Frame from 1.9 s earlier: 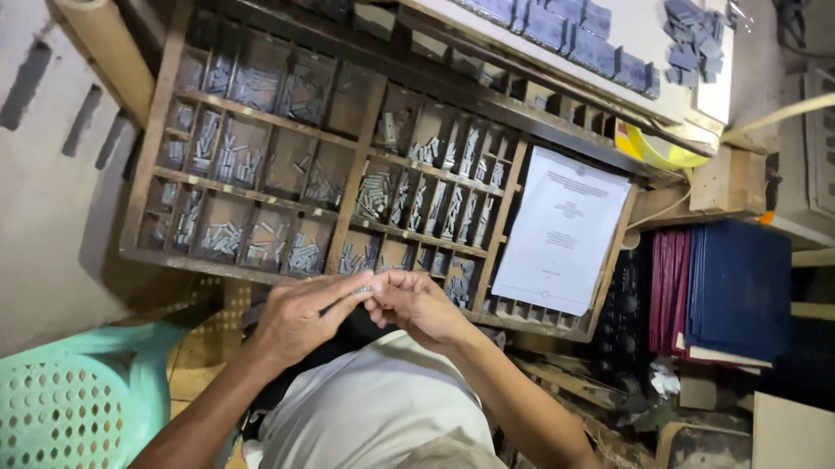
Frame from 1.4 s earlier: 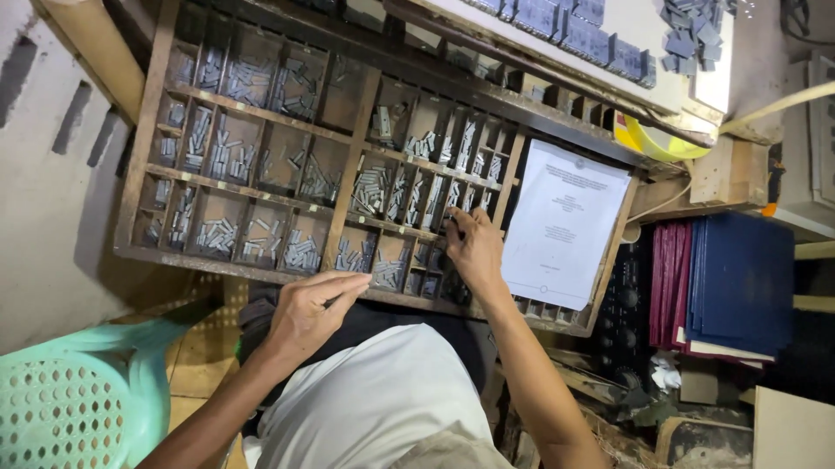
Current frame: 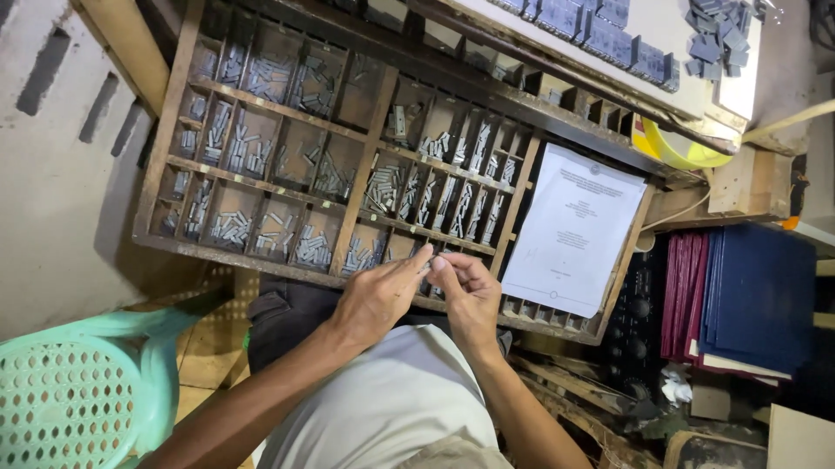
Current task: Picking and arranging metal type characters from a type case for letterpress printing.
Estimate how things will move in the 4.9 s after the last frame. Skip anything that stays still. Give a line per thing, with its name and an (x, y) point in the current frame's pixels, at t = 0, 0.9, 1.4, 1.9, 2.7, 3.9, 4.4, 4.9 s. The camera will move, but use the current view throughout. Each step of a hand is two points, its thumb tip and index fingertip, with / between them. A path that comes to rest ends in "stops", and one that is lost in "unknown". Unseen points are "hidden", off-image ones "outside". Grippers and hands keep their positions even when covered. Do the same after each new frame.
row of metal type: (428, 266) (389, 259) (387, 259) (403, 260) (446, 285) (382, 274) (256, 309) (239, 295)
left hand: (417, 274)/(434, 252) (396, 258)/(407, 245) (400, 263)/(404, 249) (406, 262)/(412, 239) (444, 290)/(457, 264) (389, 274)/(400, 262) (261, 308)/(267, 292) (255, 290)/(254, 277)
right hand: (437, 258)/(437, 253) (449, 232)/(441, 221) (440, 224)/(441, 220) (441, 220)/(441, 211) (474, 285)/(470, 278) (416, 279)/(417, 251) (222, 234)/(226, 229) (193, 233)/(202, 225)

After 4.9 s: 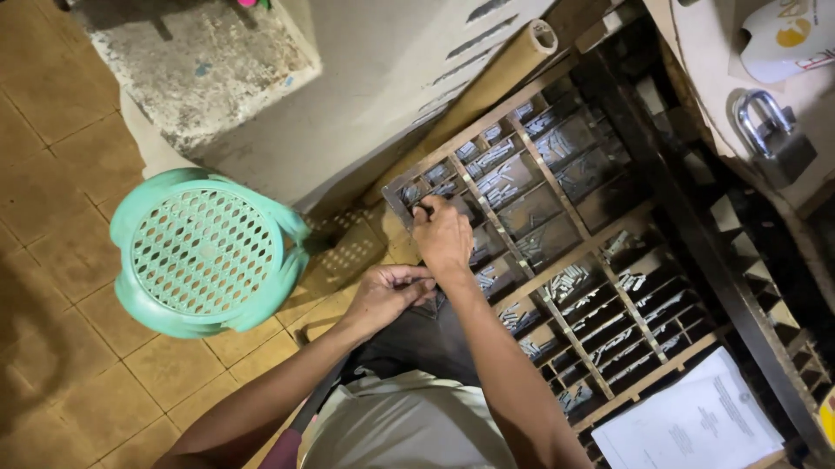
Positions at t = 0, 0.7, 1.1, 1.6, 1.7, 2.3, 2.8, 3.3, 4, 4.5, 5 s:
row of metal type: (417, 280) (430, 282) (535, 347) (582, 397) (584, 403) (584, 415) (610, 442) (556, 372) (556, 345) (562, 386) (571, 393)
left hand: (433, 286)/(435, 274) (445, 287)/(447, 274) (549, 365)/(559, 339) (588, 409)/(601, 385) (589, 412)/(604, 389) (597, 431)/(613, 402) (621, 452)/(652, 440) (562, 389)/(567, 368) (567, 360)/(576, 344) (572, 395)/(591, 376) (579, 405)/(595, 381)
right hand: (418, 210)/(422, 206) (504, 262)/(503, 260) (581, 373)/(584, 363) (600, 416)/(602, 403) (606, 423)/(610, 403) (597, 428)/(608, 417) (606, 449)/(634, 446) (580, 400)/(578, 377) (614, 313)/(609, 310) (575, 403)/(586, 383) (587, 409)/(579, 398)

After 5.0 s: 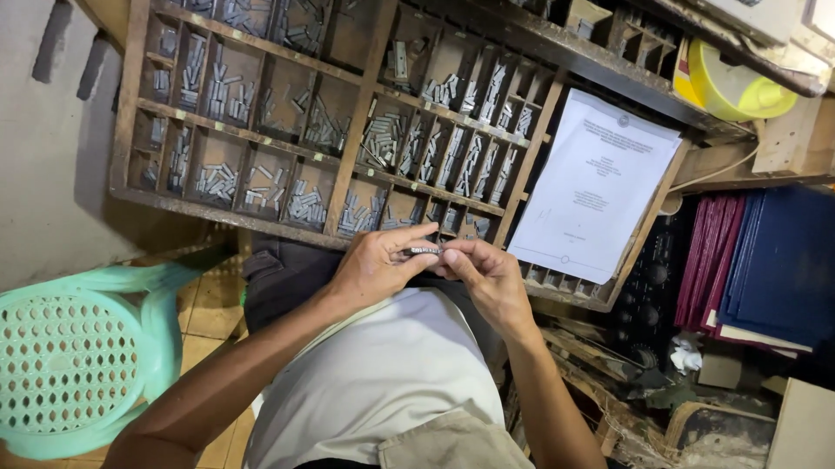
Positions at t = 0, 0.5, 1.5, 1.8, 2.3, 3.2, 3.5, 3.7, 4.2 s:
row of metal type: (425, 250) (427, 250) (410, 260) (437, 250) (500, 225) outside outside outside outside
left hand: (431, 257)/(435, 223) (432, 259)/(437, 228) (415, 267)/(423, 219) unknown
right hand: (444, 254)/(438, 248) (439, 258)/(437, 254) (419, 265)/(409, 264) (412, 253)/(408, 253) (501, 227)/(490, 229) outside outside outside outside

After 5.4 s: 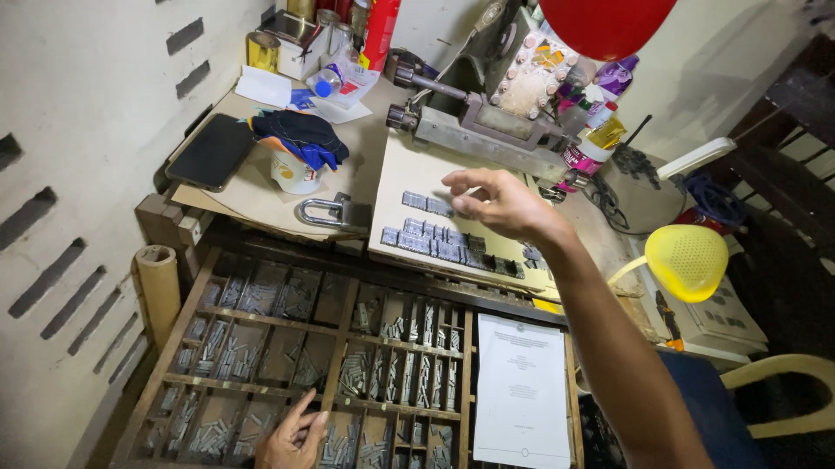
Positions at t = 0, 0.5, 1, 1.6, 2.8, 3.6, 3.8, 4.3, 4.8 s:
thin metal spacer: hidden hidden hidden (530, 224) (545, 227) (450, 204) stops
right hand: (453, 205)/(440, 188) (444, 218)/(433, 188) (431, 215)/(427, 191) (536, 231)/(525, 221) (546, 230)/(544, 241) (453, 208)/(450, 205) (450, 204)/(449, 205) (511, 198)/(514, 216) (524, 231)/(520, 231)

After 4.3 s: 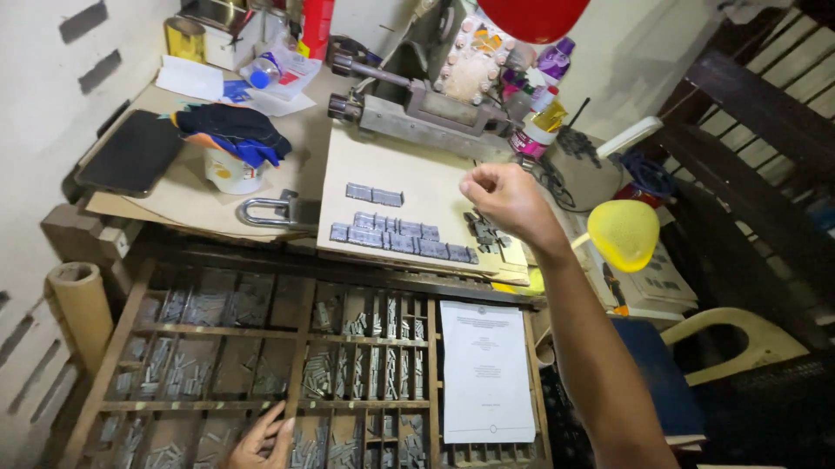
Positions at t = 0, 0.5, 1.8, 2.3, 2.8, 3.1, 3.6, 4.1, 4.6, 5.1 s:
left hand: (295, 419)/(288, 401) (296, 415)/(284, 399) outside outside outside (358, 442)/(352, 418) (327, 443)/(320, 414) (325, 448)/(324, 421) (316, 452)/(320, 445) (316, 450)/(319, 445)
right hand: (460, 186)/(464, 204) (476, 218)/(472, 218) unknown

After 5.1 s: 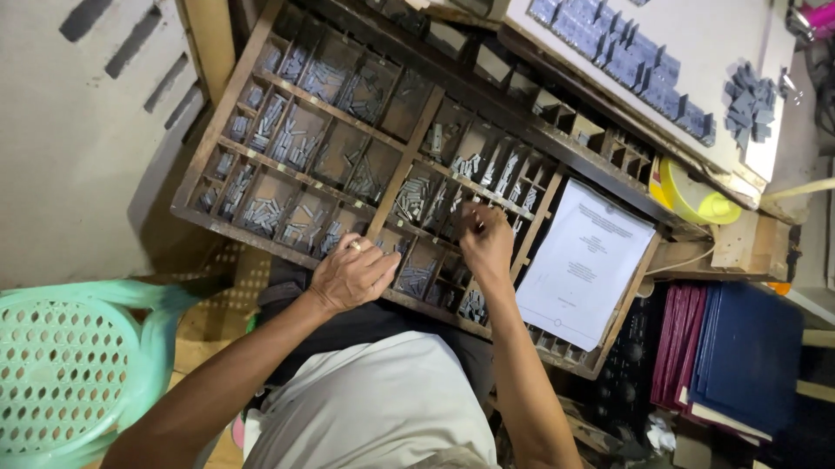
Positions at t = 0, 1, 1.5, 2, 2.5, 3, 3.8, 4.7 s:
small metal type pieces: (472, 221) (451, 259) (455, 271) (369, 267) (288, 263) (318, 272) (351, 262) (187, 244)
left hand: (395, 260)/(398, 257) (438, 260)/(447, 239) (446, 269)/(455, 260) (419, 288)/(434, 271) (287, 267)/(293, 254) (319, 274)/(325, 261) (334, 276)/(344, 258) (188, 255)/(191, 237)
right hand: (462, 223)/(455, 215) (460, 253)/(455, 259) (465, 280)/(461, 264) (426, 273)/(410, 261) (384, 269)/(389, 259) (371, 266)/(373, 258) (360, 264)/(358, 253) (229, 218)/(237, 218)

